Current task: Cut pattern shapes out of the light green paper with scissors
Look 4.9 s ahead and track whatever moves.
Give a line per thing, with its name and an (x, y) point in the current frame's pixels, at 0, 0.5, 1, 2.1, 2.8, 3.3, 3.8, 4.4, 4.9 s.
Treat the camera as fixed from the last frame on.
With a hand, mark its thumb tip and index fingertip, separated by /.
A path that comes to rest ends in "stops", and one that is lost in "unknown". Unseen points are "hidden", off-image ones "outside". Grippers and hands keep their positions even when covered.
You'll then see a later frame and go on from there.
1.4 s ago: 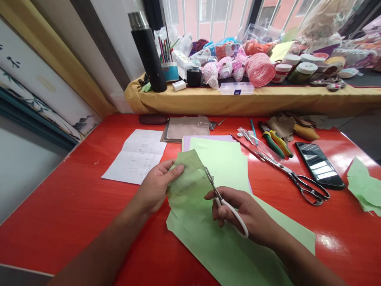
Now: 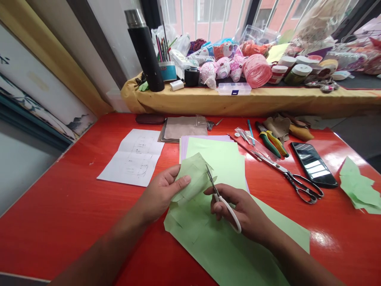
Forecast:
light green paper piece with scalloped cuts: (192, 188) (193, 192) (194, 196) (192, 196) (192, 197) (192, 197) (192, 198) (192, 199) (191, 203)

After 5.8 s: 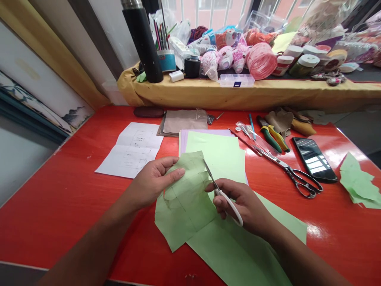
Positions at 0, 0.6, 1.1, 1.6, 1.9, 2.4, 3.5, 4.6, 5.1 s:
light green paper piece with scalloped cuts: (185, 198) (178, 194) (176, 194) (175, 194) (176, 193) (177, 195) (180, 195) (175, 194) (174, 194)
left hand: (190, 174)/(193, 165) (187, 168)/(186, 161) (185, 166)/(187, 161) (185, 165)/(185, 161) (186, 165)/(186, 160) (186, 166)/(188, 162) (186, 169)/(188, 162) (185, 166)/(187, 159) (180, 160)/(182, 162)

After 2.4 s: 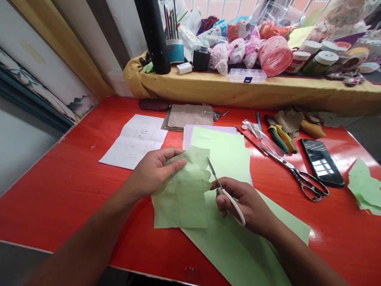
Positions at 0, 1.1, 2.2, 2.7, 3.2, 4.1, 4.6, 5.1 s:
light green paper piece with scalloped cuts: (182, 189) (185, 190) (180, 189) (178, 188) (176, 190) (175, 192) stops
left hand: (192, 161)/(193, 158) (192, 164)/(194, 158) (191, 161)/(193, 154) (187, 155)/(187, 157) stops

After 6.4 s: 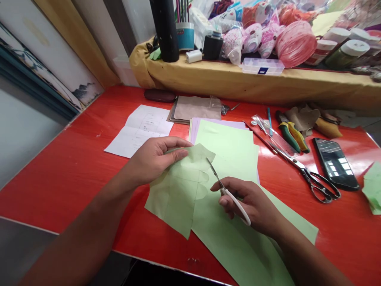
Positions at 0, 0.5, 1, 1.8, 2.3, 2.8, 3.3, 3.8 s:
white-handled scissors: (225, 190) (224, 190) (225, 190) (225, 190) (225, 195) (244, 176) (229, 188) (257, 171)
light green paper piece with scalloped cuts: (178, 188) (178, 189) (178, 188) (178, 189) (175, 187) (179, 191) (183, 205) (199, 173)
left hand: (192, 151)/(195, 150) (193, 151)/(194, 151) (193, 152)/(194, 151) (193, 152)/(195, 152) (190, 148)/(192, 147) (193, 156)/(192, 157) (208, 175)/(203, 179) (182, 140)/(191, 141)
right hand: (216, 198)/(213, 195) (215, 199)/(213, 194) (215, 199)/(213, 195) (215, 199)/(213, 195) (214, 206)/(212, 201) (234, 173)/(226, 175) (215, 194)/(225, 197) (240, 167)/(246, 180)

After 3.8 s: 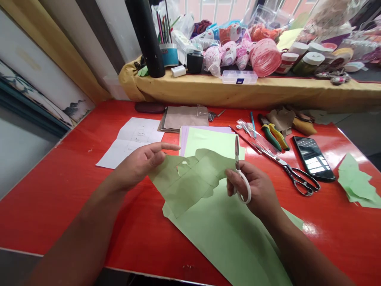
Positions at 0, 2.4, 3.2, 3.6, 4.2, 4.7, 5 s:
white-handled scissors: (240, 172) hidden (240, 171) (242, 170) (244, 168) (253, 162) (256, 161)
light green paper piece with scalloped cuts: (188, 179) (216, 198) (196, 144) (196, 143) (197, 145) (200, 149) (200, 151)
left hand: (168, 149)/(180, 149) (206, 184)/(219, 170) (181, 150)/(177, 150) (185, 151)/(184, 144) (189, 154)/(187, 146) (189, 157)/(191, 151) (199, 167)/(200, 173)

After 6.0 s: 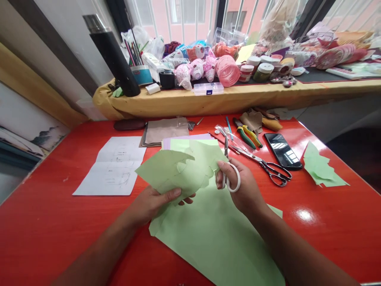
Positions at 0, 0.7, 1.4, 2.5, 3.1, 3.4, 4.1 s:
white-handled scissors: (229, 164) (215, 178) (208, 183) (202, 196) (201, 196) (200, 197) (199, 200)
light green paper piece with scalloped cuts: (180, 169) (179, 197) (171, 216) (157, 192) (156, 203) (157, 204) (151, 211)
left hand: (181, 189)/(188, 191) (172, 182)/(169, 157) (184, 186)/(178, 190) (156, 164)/(153, 173) (162, 172)/(155, 181) (162, 175)/(155, 181) (161, 180)/(154, 185)
right hand: (217, 160)/(221, 172) (201, 177)/(210, 186) (193, 187)/(205, 192) (196, 200)/(190, 201) (193, 203)/(190, 200) (191, 206)/(190, 201) (189, 212)/(190, 206)

